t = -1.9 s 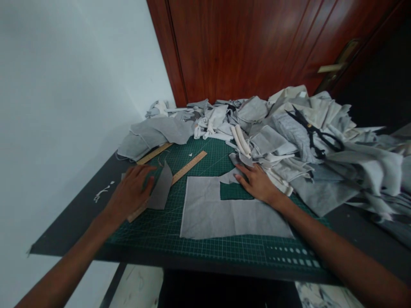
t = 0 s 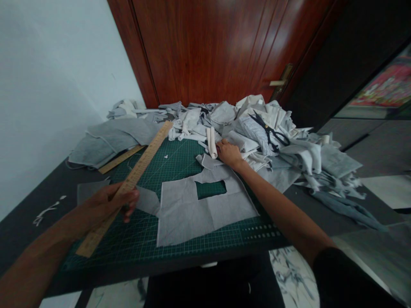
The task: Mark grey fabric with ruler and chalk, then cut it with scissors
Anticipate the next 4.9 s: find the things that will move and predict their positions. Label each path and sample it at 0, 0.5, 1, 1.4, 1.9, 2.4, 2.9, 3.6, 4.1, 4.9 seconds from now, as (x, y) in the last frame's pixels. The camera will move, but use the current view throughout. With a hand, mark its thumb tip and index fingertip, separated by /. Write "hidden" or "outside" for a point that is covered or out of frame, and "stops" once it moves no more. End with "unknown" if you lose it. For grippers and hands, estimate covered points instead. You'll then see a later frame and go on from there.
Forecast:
wooden ruler: (130, 182) (180, 211) (141, 189) (176, 204) (174, 205) (178, 204) (180, 205) (181, 206) (180, 205) (184, 206)
pink tailor's chalk: hidden hidden hidden (224, 143) (196, 193) (199, 188) (199, 222) (197, 208) (199, 203) (202, 200)
pointed grey fabric strip: (146, 200) (146, 200) (121, 183) stops
left hand: (142, 193)/(133, 202) (156, 209)/(169, 210) (126, 189)/(136, 187) (172, 205)/(165, 205) (176, 208)/(177, 203) (184, 204)/(177, 206) (183, 203)/(173, 206) (182, 203)/(179, 204) (186, 212)/(193, 196) (186, 209)/(193, 203)
right hand: (215, 153)/(217, 146) (217, 151)/(219, 145) (216, 151)/(218, 147) (219, 140)/(220, 145) (192, 198)/(192, 198) (195, 191)/(194, 192) (201, 223)/(198, 229) (196, 209)/(193, 212) (196, 209)/(195, 209) (199, 204)/(198, 204)

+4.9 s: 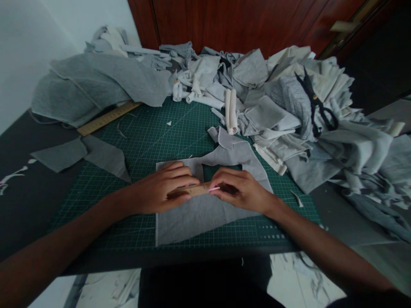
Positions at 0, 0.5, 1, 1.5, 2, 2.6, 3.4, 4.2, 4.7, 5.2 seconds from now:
wooden ruler: (189, 191) (181, 194) (181, 195) (181, 195) (180, 194) (180, 195) (205, 178) (209, 176) (207, 180) (206, 181)
pink tailor's chalk: (215, 189) (204, 196) (171, 205) (169, 204) (205, 197) (228, 191) (257, 190) (257, 196) stops
left hand: (192, 195)/(200, 188) (178, 200)/(185, 197) (174, 193)/(161, 199) (174, 196)/(166, 199) (173, 197)/(171, 201) (173, 197)/(174, 202) (190, 179)/(202, 176) (224, 190)/(225, 180) (212, 187)/(218, 181) (213, 185)/(213, 185)
right hand: (210, 194)/(209, 193) (200, 201)/(201, 201) (166, 210)/(166, 208) (168, 207)/(167, 205) (206, 198)/(204, 200) (228, 193)/(228, 195) (255, 191)/(253, 192) (255, 197)/(254, 196) stops

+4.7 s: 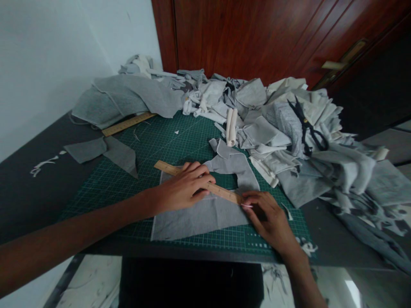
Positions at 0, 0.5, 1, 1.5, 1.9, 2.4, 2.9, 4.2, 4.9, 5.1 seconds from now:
pink tailor's chalk: (247, 205) (249, 205) (247, 209) (229, 203) (224, 200) (222, 198) (222, 197) (222, 195) (222, 196) (225, 197)
left hand: (208, 191)/(214, 186) (208, 189)/(209, 190) (209, 192)/(217, 192) (211, 193)/(218, 195) (211, 192)/(218, 195) (212, 191)/(220, 195) (210, 190)/(218, 196) (214, 185)/(223, 185) (214, 186)/(222, 187) (214, 186)/(222, 188)
right hand: (245, 207)/(244, 206) (247, 206)/(245, 204) (244, 209)/(242, 209) (227, 202)/(227, 205) (223, 200)/(223, 203) (222, 198)/(220, 200) (221, 197)/(220, 201) (221, 196)/(221, 199) (222, 196)/(222, 200) (224, 198)/(224, 201)

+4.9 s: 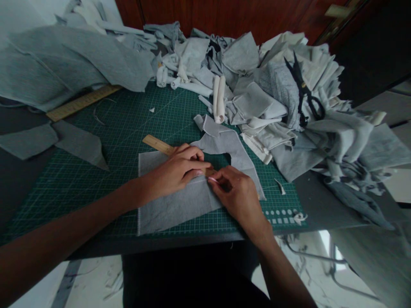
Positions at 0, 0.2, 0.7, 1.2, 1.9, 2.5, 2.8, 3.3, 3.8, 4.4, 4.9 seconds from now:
wooden ruler: (198, 166) (198, 167) (198, 167) (199, 167) (199, 169) (189, 170) (173, 139) (125, 204) (134, 214) stops
pink tailor's chalk: (212, 180) (215, 181) (233, 190) (254, 202) (259, 206) (219, 224) (194, 251) (189, 208) (183, 216) (184, 205) (169, 194)
left hand: (202, 171)/(211, 171) (201, 171)/(211, 171) (201, 170)/(212, 171) (203, 169)/(212, 170) (203, 170)/(212, 172) (195, 169)/(193, 175) (160, 142)/(159, 144) (129, 185)/(125, 188) (137, 199)/(129, 194) (147, 201)/(149, 175) (141, 202)/(145, 182)
right hand: (211, 180)/(211, 184) (214, 182)/(214, 185) (233, 191)/(232, 195) (254, 202)/(253, 207) (258, 207)/(258, 212) (215, 225)/(216, 229) (189, 255)/(190, 256) (184, 208)/(181, 215) (179, 217)/(178, 221) (181, 205)/(181, 207) (168, 193)/(170, 204)

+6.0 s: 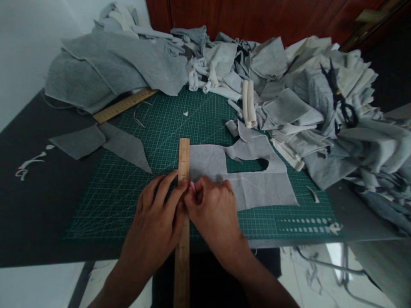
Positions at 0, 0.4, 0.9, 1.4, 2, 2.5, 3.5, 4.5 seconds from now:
wooden ruler: (183, 212) (183, 214) (184, 216) (186, 217) (172, 197) (156, 187) (152, 195) (152, 195)
pink tailor's chalk: (193, 186) (192, 188) (192, 218) (197, 227) (226, 174) (201, 127) (210, 119) (210, 119)
left hand: (179, 203)/(187, 185) (178, 202)/(186, 188) (178, 200)/(186, 185) (183, 202)/(185, 179) (174, 197)/(176, 172) (159, 185)/(166, 164) (235, 189)/(241, 181) (258, 218)/(275, 214)
right hand: (192, 188)/(193, 196) (192, 191)/(191, 197) (192, 221)/(190, 227) (200, 228)/(195, 232) (229, 176)/(234, 185) (198, 155)/(193, 132) (254, 208)/(260, 226) (320, 122)/(321, 116)

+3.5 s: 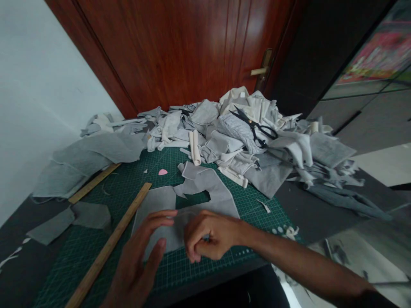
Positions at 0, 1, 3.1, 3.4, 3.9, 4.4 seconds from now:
black scissors: (252, 124) (251, 123) (284, 262) (269, 256) (259, 246) (258, 245)
left hand: (163, 235)/(173, 225) (207, 254)/(222, 244) (215, 230)/(216, 237) (218, 235)/(220, 239) (218, 238)/(219, 242) (222, 239)/(226, 240)
right hand: (195, 245)/(199, 264) (253, 144)/(255, 139) outside/(330, 302) outside/(310, 290) (297, 283)/(297, 272) unknown

